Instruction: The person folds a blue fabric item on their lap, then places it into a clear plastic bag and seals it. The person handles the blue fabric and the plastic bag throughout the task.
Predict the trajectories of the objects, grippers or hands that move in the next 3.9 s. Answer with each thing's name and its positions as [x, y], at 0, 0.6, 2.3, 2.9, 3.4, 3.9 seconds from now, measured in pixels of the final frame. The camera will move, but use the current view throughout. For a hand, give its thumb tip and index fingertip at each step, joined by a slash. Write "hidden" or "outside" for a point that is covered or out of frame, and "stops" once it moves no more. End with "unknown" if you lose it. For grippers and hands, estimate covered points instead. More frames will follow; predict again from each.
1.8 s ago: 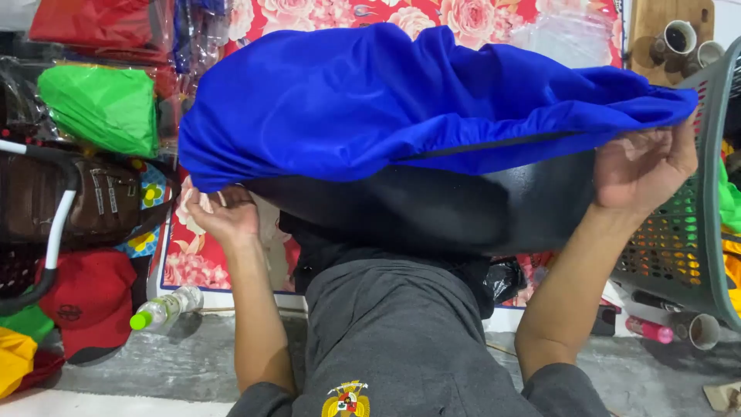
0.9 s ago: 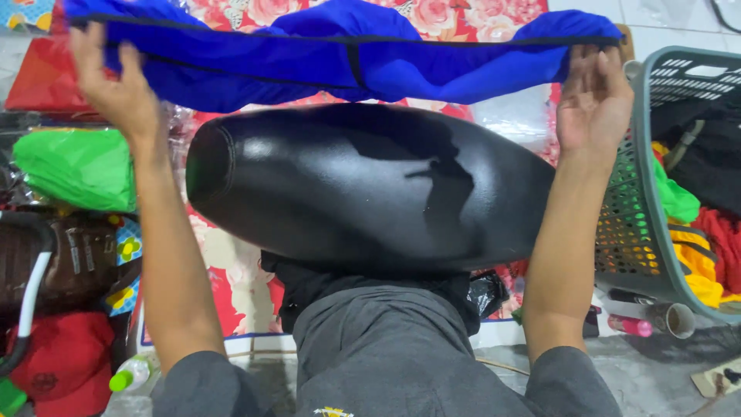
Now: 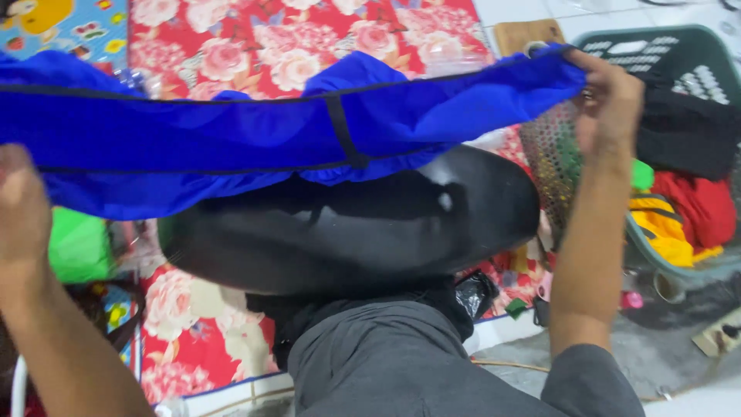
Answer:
blue fabric seat cover: [289, 131] [297, 142] [272, 147] [302, 104] [321, 148] [339, 75]
right hand: [593, 79]/[575, 54] [603, 87]/[594, 70] unknown

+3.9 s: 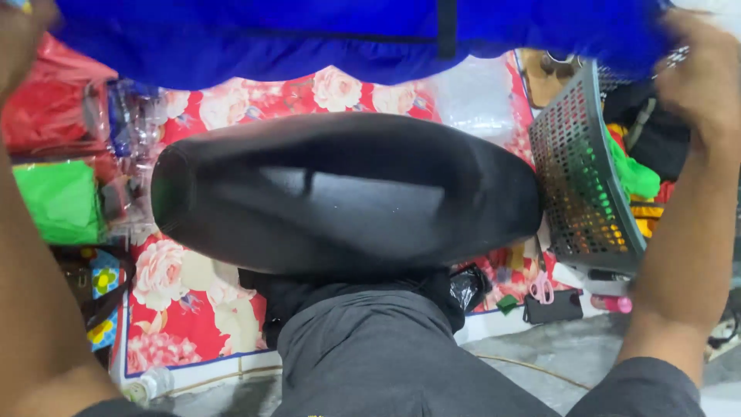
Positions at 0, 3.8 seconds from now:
blue fabric seat cover: [365, 32] [343, 125]
left hand: [53, 9]/[48, 18] [98, 107]/[123, 69]
right hand: [678, 60]/[661, 17] [589, 143]/[592, 127]

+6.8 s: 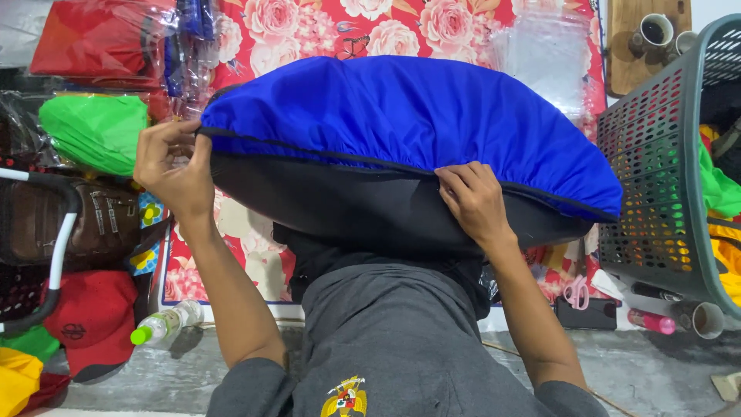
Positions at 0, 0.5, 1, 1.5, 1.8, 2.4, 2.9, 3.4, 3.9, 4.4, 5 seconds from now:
blue fabric seat cover: [405, 116] [404, 115] [404, 112] [400, 114] [399, 113] [394, 110] [399, 106] [405, 106] [416, 107] [418, 110] [421, 110]
left hand: [202, 135]/[194, 124] [204, 138]/[196, 128] [203, 141]/[194, 128] [196, 102]/[190, 88] [203, 139]/[200, 128] [200, 143]/[196, 135] [218, 148]/[197, 144] [317, 155]/[321, 140] [317, 154]/[315, 154] [361, 161]/[363, 153] [362, 151]/[349, 162]
right hand: [443, 183]/[439, 169] [439, 180]/[439, 177] [439, 180]/[435, 170] [437, 178]/[434, 171] [441, 173]/[433, 172] [436, 174]/[431, 172] [440, 167]/[431, 170] [442, 167]/[433, 167] stops

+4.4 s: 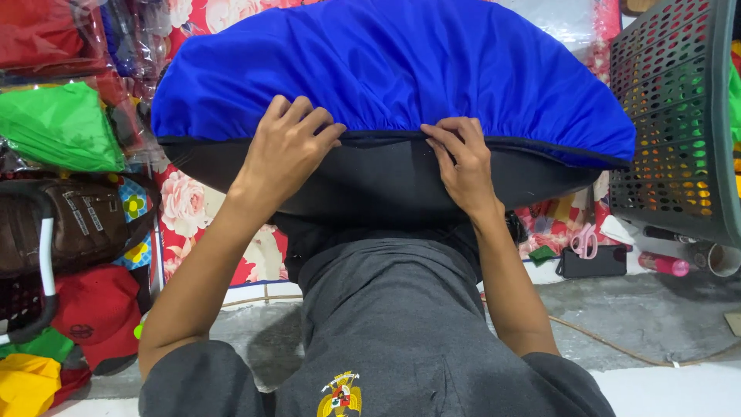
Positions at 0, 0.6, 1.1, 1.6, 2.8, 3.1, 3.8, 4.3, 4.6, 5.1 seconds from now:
blue fabric seat cover: [394, 70] [398, 69] [399, 73] [399, 74] [396, 74] [399, 73] [393, 72] [393, 74] [386, 73] [375, 76]
left hand: [336, 136]/[336, 128] [334, 126]/[321, 140] [376, 131]/[372, 127] [370, 134]/[362, 136] [332, 130]/[336, 131] [196, 148]/[190, 139] [162, 152]/[152, 137] [149, 141]/[159, 146] [127, 156]/[139, 166] [120, 149]/[130, 158]

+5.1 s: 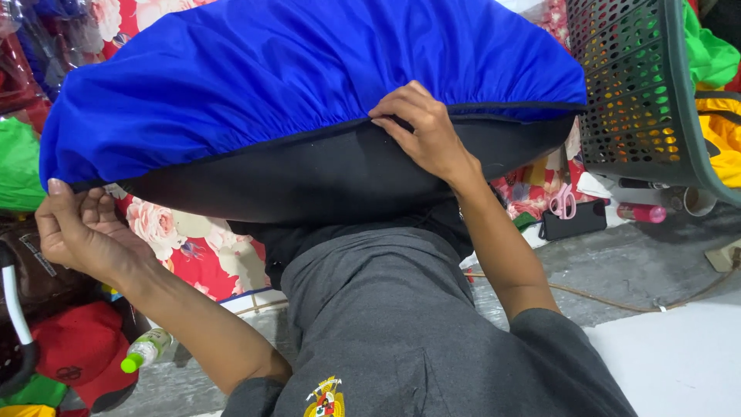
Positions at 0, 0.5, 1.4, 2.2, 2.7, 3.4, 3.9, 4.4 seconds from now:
blue fabric seat cover: [313, 67] [316, 63] [320, 60] [347, 49] [346, 51] [336, 51] [314, 53] [311, 62]
left hand: [50, 189]/[65, 196] [60, 188]/[71, 193] [312, 133]/[317, 143] [389, 120]/[389, 120] [387, 119]/[385, 122] [383, 119]/[379, 122] [371, 117]/[370, 121] [360, 142]/[358, 125]
right hand: [376, 121]/[373, 116] [378, 129]/[368, 120] [574, 119]/[592, 112] [575, 125]/[585, 114] [590, 131]/[595, 129] [579, 122]/[590, 114] [574, 122]/[576, 110] [640, 89]/[669, 91]

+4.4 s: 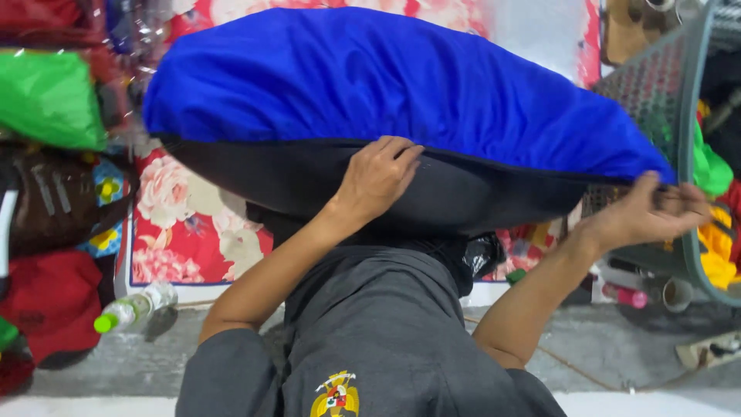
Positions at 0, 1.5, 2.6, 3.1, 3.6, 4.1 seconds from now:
blue fabric seat cover: [388, 83] [279, 71] [262, 76] [271, 81] [283, 77] [369, 62]
left hand: [414, 160]/[418, 145] [147, 137]/[137, 120] [135, 126]/[147, 127] [128, 128]/[146, 130] [146, 128]/[144, 124] [203, 43]/[196, 39]
right hand: [656, 179]/[682, 185] [139, 134]/[133, 126] [376, 154]/[390, 126] [399, 143]/[399, 136] [409, 145]/[406, 140] [536, 123]/[544, 125]

